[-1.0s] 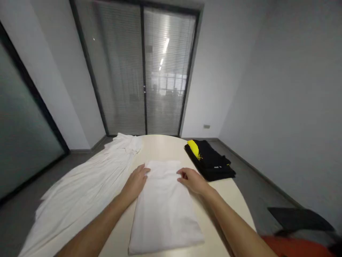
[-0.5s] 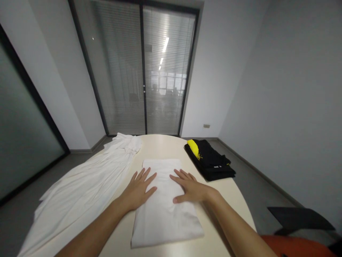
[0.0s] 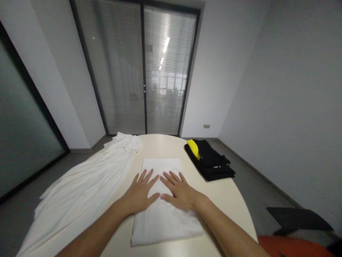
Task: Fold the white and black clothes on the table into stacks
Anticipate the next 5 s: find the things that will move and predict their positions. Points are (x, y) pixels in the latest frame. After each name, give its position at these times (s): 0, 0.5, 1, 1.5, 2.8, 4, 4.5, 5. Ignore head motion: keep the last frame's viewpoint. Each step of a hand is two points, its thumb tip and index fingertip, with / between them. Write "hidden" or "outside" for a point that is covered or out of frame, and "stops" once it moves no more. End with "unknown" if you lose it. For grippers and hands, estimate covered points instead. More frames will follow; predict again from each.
white T-shirt: (164, 197) (163, 185) (163, 180) (162, 183) (162, 208) (162, 208) (162, 211) (166, 201)
left hand: (159, 195)/(159, 177) (154, 180)/(156, 172) (154, 189)/(157, 174) (153, 203)/(157, 181) (144, 173)/(146, 159) (148, 173)/(149, 167) (150, 179)/(151, 179) (149, 175)/(150, 171)
right hand: (161, 199)/(159, 178) (161, 194)/(160, 175) (165, 198)/(164, 175) (174, 215)/(165, 180) (179, 168)/(181, 163) (179, 174)/(181, 170) (181, 179)/(178, 175) (187, 176)/(186, 174)

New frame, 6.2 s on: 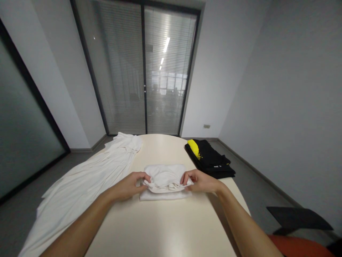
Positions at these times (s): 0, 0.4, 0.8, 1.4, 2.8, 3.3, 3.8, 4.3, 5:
white T-shirt: (166, 182) (166, 182) (165, 183) (164, 183) (167, 183) (171, 175) (171, 175) (173, 175) (179, 183)
left hand: (148, 186)/(151, 183) (144, 197)/(148, 193) (152, 184)/(150, 188) (154, 184)/(157, 171) (158, 210)/(163, 204) (156, 192)/(158, 191) (153, 192)/(156, 192) (161, 197)/(170, 190) (168, 208)/(177, 196)
right hand: (185, 192)/(184, 187) (187, 200)/(182, 194) (182, 173)/(180, 170) (172, 191)/(168, 171) (178, 174)/(180, 172) (179, 173)/(184, 176) (179, 173)/(184, 175) (182, 169)/(184, 164) (184, 168)/(188, 171)

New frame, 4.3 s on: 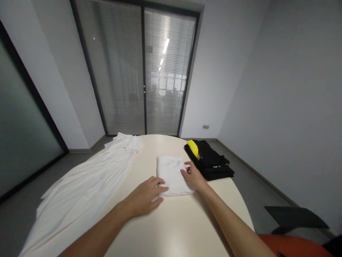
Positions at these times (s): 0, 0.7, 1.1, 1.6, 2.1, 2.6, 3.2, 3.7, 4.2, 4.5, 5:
white T-shirt: (173, 176) (179, 184) (184, 171) (200, 143) (205, 149) (206, 150) stops
white T-shirt: (85, 193) (85, 193) (85, 193) (85, 193) (85, 193) (85, 193) (85, 193) (85, 193) (85, 193) (85, 193) (144, 199)
left hand: (162, 198)/(170, 191) (169, 209)/(177, 197) (162, 192)/(162, 176) (163, 192)/(163, 177) (164, 192)/(163, 177) (164, 193)/(163, 177) (163, 193)/(163, 178) (162, 193)/(162, 178) (138, 175)/(131, 169) (145, 176)/(135, 172) (179, 204)/(181, 208)
right hand: (182, 170)/(184, 165) (184, 169)/(188, 172) (186, 154)/(186, 152) (202, 129)/(204, 128) (213, 145)/(216, 144) (216, 152)/(218, 147) (201, 156)/(199, 148) (204, 151)/(209, 149) (174, 169)/(174, 163) (171, 174)/(170, 170) (167, 183)/(162, 178)

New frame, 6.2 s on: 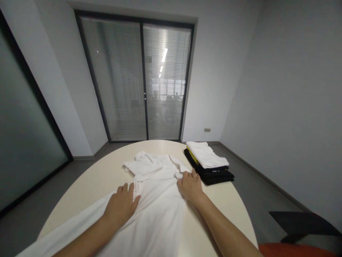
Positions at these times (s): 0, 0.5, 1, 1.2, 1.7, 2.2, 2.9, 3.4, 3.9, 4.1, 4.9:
white T-shirt: (150, 204) (157, 203) (147, 199) (149, 199) (148, 200) (150, 194) (150, 191) (151, 192) (152, 193) (149, 193) (148, 193)
left hand: (137, 194)/(133, 186) (156, 180)/(156, 169) unknown
right hand: (181, 179)/(182, 176) (169, 180)/(166, 171) (162, 184)/(169, 174) (163, 183)/(172, 175) (164, 181)/(170, 171) (158, 183)/(163, 169) (163, 162)/(162, 159) (164, 166)/(165, 163) (162, 167)/(163, 161) (162, 166)/(165, 160) (164, 168)/(166, 161)

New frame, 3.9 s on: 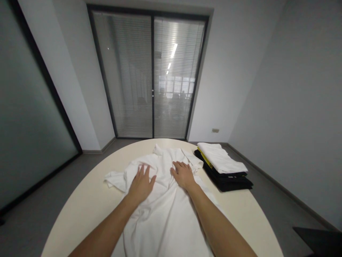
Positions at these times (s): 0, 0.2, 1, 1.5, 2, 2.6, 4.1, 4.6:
white T-shirt: (162, 196) (158, 196) (158, 196) (157, 197) (158, 196) (155, 196) (151, 191) (149, 190)
left hand: (153, 177)/(148, 167) (143, 174)/(135, 166) (138, 168)/(135, 170) (125, 163)/(121, 163) (145, 178)/(148, 179) (127, 163)/(121, 156) (141, 167)/(139, 159) (118, 164)/(122, 160)

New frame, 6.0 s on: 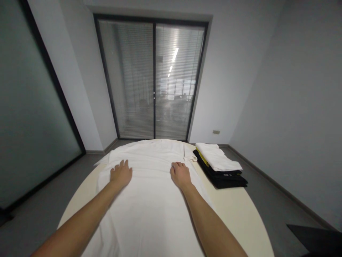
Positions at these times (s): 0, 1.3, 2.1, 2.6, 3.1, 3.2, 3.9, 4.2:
white T-shirt: (150, 194) (149, 193) (145, 195) (143, 193) (143, 193) (143, 193) (143, 191) (143, 189)
left hand: (128, 169)/(126, 162) (154, 166)/(148, 159) (137, 169)/(134, 162) (148, 169)/(144, 163) (154, 169)/(151, 160) stops
right hand: (172, 168)/(172, 165) (171, 167)/(170, 166) (167, 173)/(169, 166) (165, 177)/(170, 166) (169, 168)/(174, 161) (169, 168)/(175, 161) (183, 158)/(186, 157) (185, 157)/(186, 157)

